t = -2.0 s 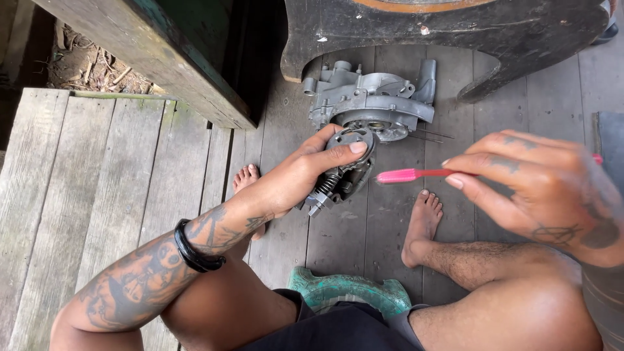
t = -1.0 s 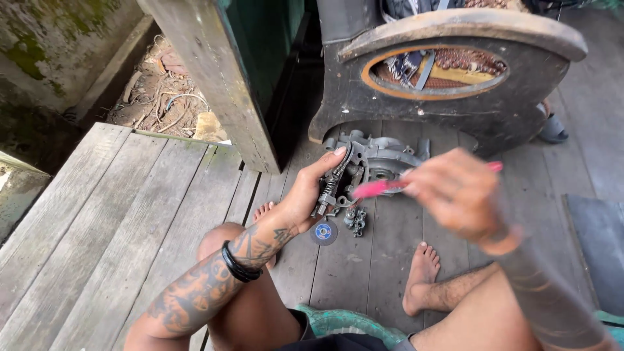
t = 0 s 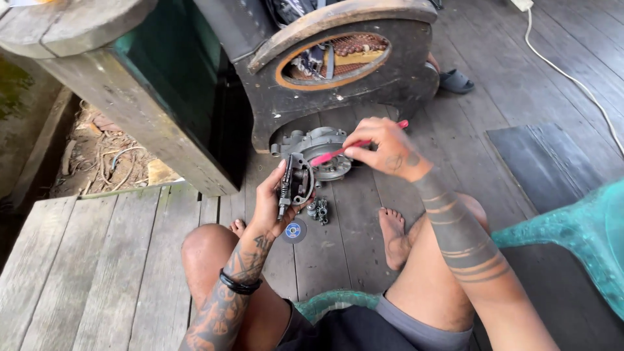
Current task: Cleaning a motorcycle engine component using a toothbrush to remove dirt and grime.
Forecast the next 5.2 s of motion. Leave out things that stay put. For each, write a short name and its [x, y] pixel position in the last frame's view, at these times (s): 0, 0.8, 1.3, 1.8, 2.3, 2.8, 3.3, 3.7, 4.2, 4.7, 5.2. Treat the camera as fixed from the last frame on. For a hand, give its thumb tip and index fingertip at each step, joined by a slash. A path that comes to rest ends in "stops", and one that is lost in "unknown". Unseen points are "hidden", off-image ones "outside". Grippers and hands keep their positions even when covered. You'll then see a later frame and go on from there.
small metal engine housing with spring: [295, 182] [290, 193] [297, 193] [300, 194] [297, 192] [296, 191] [296, 191] [296, 192] stops
pink toothbrush: [359, 143] [339, 177] [345, 174] [349, 171] [351, 165] [341, 187] [345, 178] [344, 177] [359, 157] [355, 167] [353, 165]
left hand: [279, 157]/[304, 171] [268, 172]/[297, 182] [270, 175]/[307, 186] [275, 176]/[307, 183] [273, 172]/[303, 179] [270, 172]/[297, 172] [271, 172]/[298, 175] [273, 169]/[303, 175] [273, 172]/[305, 179] [271, 172]/[303, 177] [276, 174]/[306, 178]
right hand: [346, 151]/[346, 149] [326, 185]/[329, 182] [331, 181]/[334, 180] [335, 175]/[338, 174] [339, 172]/[341, 170] [328, 194]/[330, 191] [333, 184]/[335, 184] [332, 183]/[334, 182] [347, 162]/[347, 161] [339, 173]/[342, 172] [339, 170]/[340, 168]

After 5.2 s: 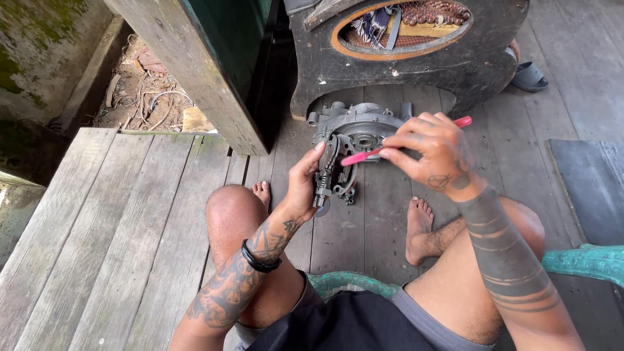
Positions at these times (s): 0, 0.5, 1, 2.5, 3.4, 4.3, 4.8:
pink toothbrush: [402, 144] [410, 144] [410, 151] [412, 141] [415, 138] [415, 143] [430, 149]
right hand: [385, 148]/[385, 145] [391, 147]/[394, 145] [390, 153]/[395, 154] [387, 143]/[395, 145] [386, 139]/[395, 139] [389, 143]/[397, 145] [407, 161]/[412, 155]

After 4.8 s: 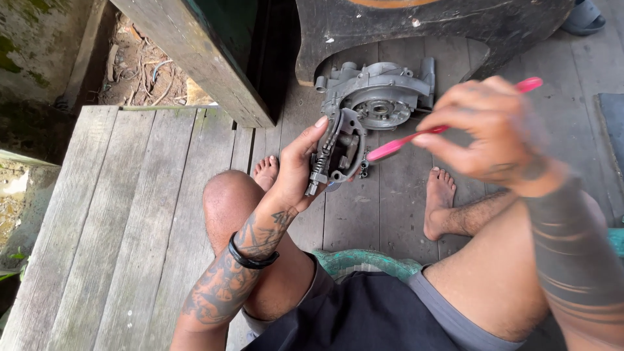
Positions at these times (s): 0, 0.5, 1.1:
small metal engine housing with spring: [338, 148] [342, 132] [331, 126]
pink toothbrush: [449, 125] [493, 89] [449, 72]
left hand: [319, 121]/[352, 132] [335, 105]/[357, 105] [328, 100]/[347, 115]
right hand: [421, 139]/[426, 132] [477, 96]/[477, 88] [432, 88]/[427, 79]

